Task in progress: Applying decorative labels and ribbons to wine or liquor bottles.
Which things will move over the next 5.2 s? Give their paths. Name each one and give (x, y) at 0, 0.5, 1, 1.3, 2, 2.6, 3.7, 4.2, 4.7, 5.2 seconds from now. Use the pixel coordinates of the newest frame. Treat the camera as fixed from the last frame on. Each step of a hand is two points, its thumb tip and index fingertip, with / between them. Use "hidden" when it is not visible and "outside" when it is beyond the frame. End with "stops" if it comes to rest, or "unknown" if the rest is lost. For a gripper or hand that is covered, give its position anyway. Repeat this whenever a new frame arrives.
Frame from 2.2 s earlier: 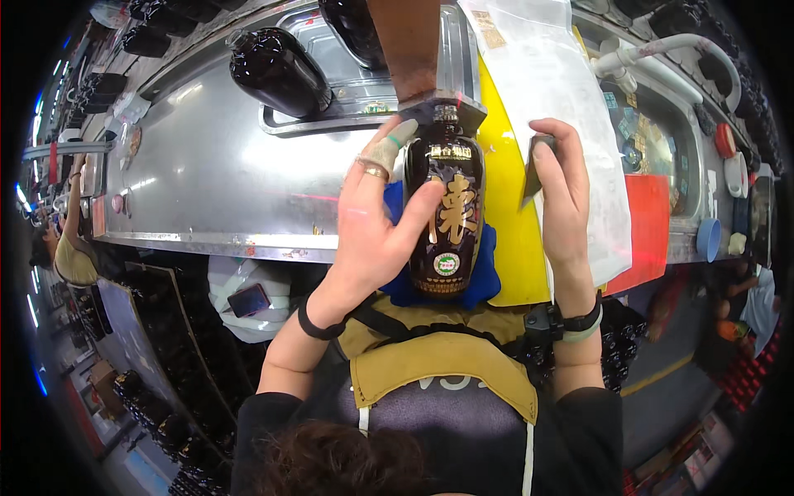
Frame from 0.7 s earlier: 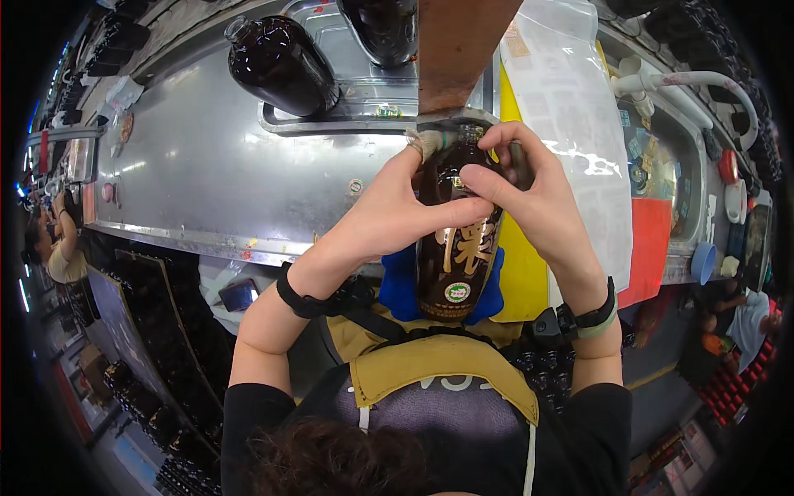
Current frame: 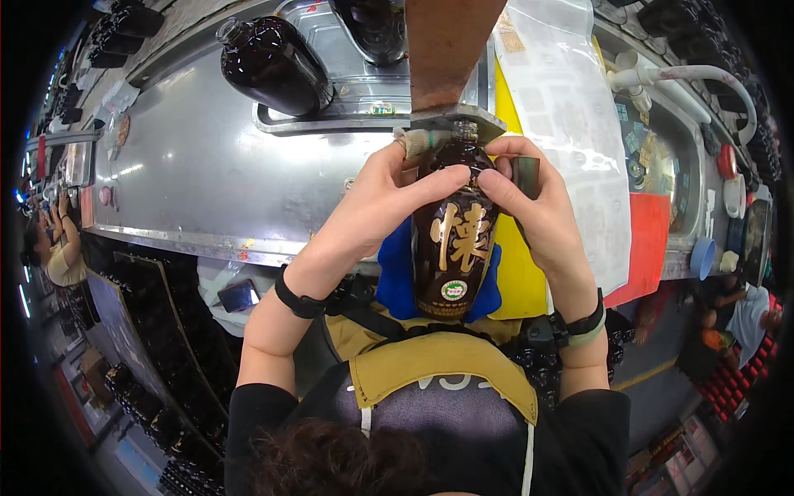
dark glass bottle with gold lettering: (455, 227) (455, 228) (456, 228) (456, 226) (456, 225) (456, 224) (461, 219) stops
dark green scraper card: (527, 176) (528, 178) (529, 179) (527, 206) (500, 246) (528, 206) (515, 205) (531, 196) (541, 167) (531, 150)
right hand: (476, 178)/(483, 156) (474, 182)/(482, 155) (475, 183)/(482, 156) (536, 189)/(534, 152) (497, 227)/(504, 203) (542, 187)/(540, 161) (522, 175)/(523, 162) (538, 167)/(540, 158) (548, 156)/(547, 123) (531, 162)/(535, 123)

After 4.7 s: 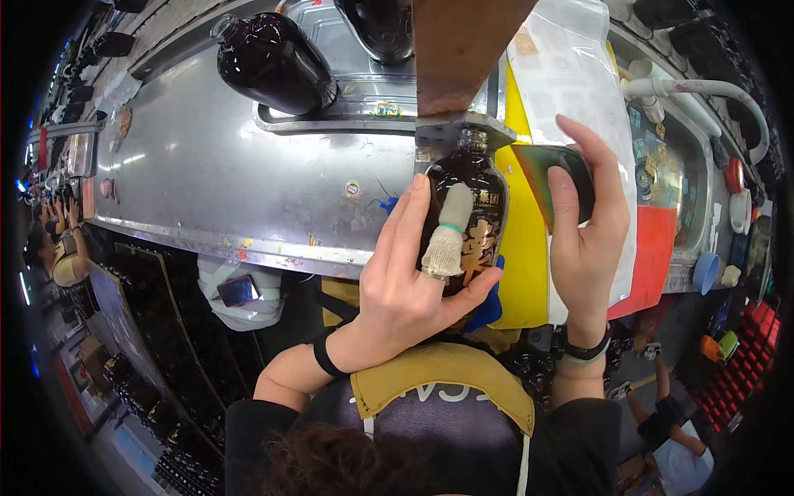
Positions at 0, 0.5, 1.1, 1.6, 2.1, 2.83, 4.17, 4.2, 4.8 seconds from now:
dark glass bottle with gold lettering: (468, 223) (466, 226) (457, 234) (457, 234) (457, 234) (457, 234) (456, 230) (456, 230) (452, 221)
dark green scraper card: (550, 181) (541, 166) (465, 277) (419, 334) (441, 273) (478, 314) (514, 263) (479, 273) (439, 279)
left hand: (482, 262)/(452, 208) (482, 290)/(451, 217) (376, 340)/(394, 203) (324, 345)/(389, 205) (328, 365)/(384, 228) (357, 369)/(389, 244) (441, 304)/(426, 276) (439, 304)/(422, 276) (430, 298)/(395, 250)
right hand: (558, 170)/(559, 135) (540, 177)/(547, 139) (476, 267)/(448, 235) (450, 352)/(432, 349) (472, 309)/(452, 303) (471, 321)/(483, 317) (527, 272)/(528, 263) (512, 282)/(504, 279) (474, 301)/(462, 286)

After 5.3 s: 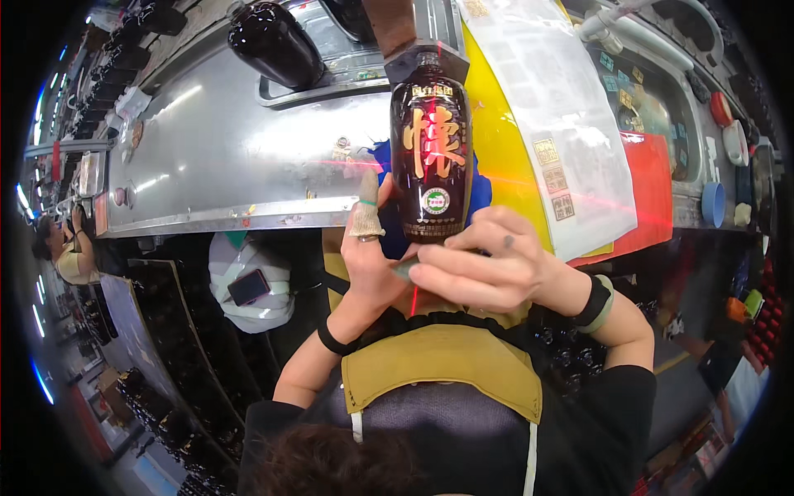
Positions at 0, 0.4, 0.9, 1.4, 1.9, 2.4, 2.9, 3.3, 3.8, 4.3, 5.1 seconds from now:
dark green scraper card: (407, 268) (465, 172) (509, 138) (512, 155) (517, 133) (452, 79) hidden hidden hidden (490, 108) hidden
left hand: (426, 231)/(384, 179) (411, 235)/(379, 178) (449, 259)/(424, 152) (447, 232)/(431, 159) (442, 217)/(440, 122) (446, 191)/(408, 102) (365, 178)/(367, 103) (303, 184)/(333, 109) (395, 277)/(374, 148) (452, 245)/(435, 186) (439, 231)/(379, 153)
right hand: (449, 259)/(424, 262) (465, 168)/(488, 134) (515, 125)/(519, 110) (517, 144)/(522, 126) (526, 128)/(532, 102) (468, 70)/(450, 47) (453, 64)/(428, 39) (417, 139)/(395, 112) (467, 135)/(433, 120) (502, 115)/(506, 87) (446, 179)/(422, 162)

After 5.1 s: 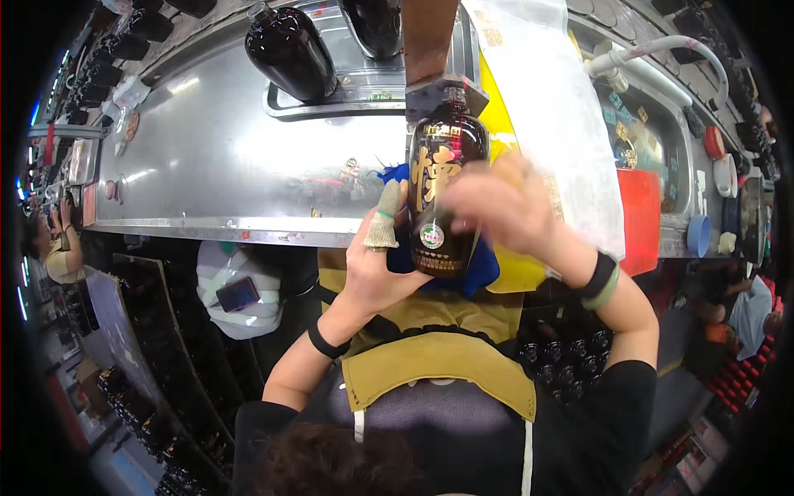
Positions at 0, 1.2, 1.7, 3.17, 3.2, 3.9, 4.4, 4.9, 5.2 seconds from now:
dark green scraper card: hidden (520, 93) (503, 133) (523, 108) (523, 106) (479, 107) (429, 116) (423, 285) (425, 289)
left hand: (442, 258)/(393, 180) (431, 249)/(386, 156) (436, 123)/(447, 114) (452, 252)/(417, 164) (455, 253)/(419, 162) (467, 249)/(422, 168) (457, 287)/(408, 159) (435, 250)/(408, 183) (442, 250)/(390, 183)
right hand: (457, 213)/(439, 198) (508, 89)/(509, 63) (463, 124)/(470, 121) (529, 102)/(537, 76) (531, 103)/(542, 76) (491, 99)/(477, 76) (474, 132)/(445, 107) (459, 302)/(435, 300) (456, 313)/(433, 308)

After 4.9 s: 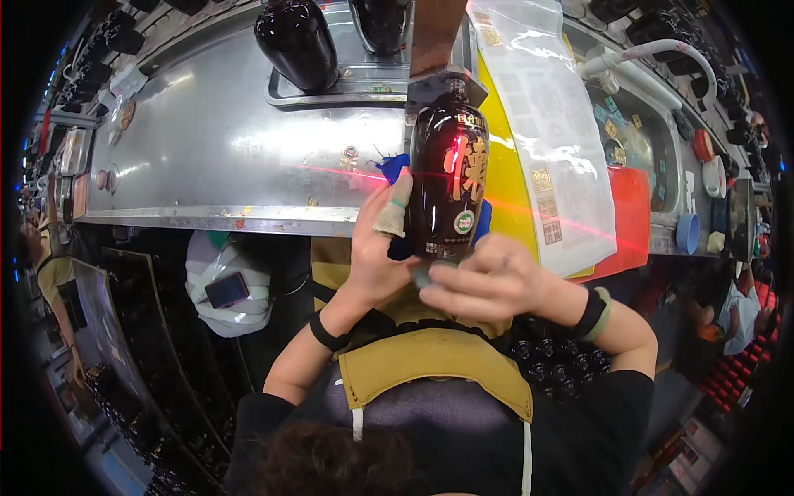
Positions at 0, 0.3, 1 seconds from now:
left hand: (430, 242)/(406, 174) (438, 242)/(389, 172) (424, 242)/(394, 178)

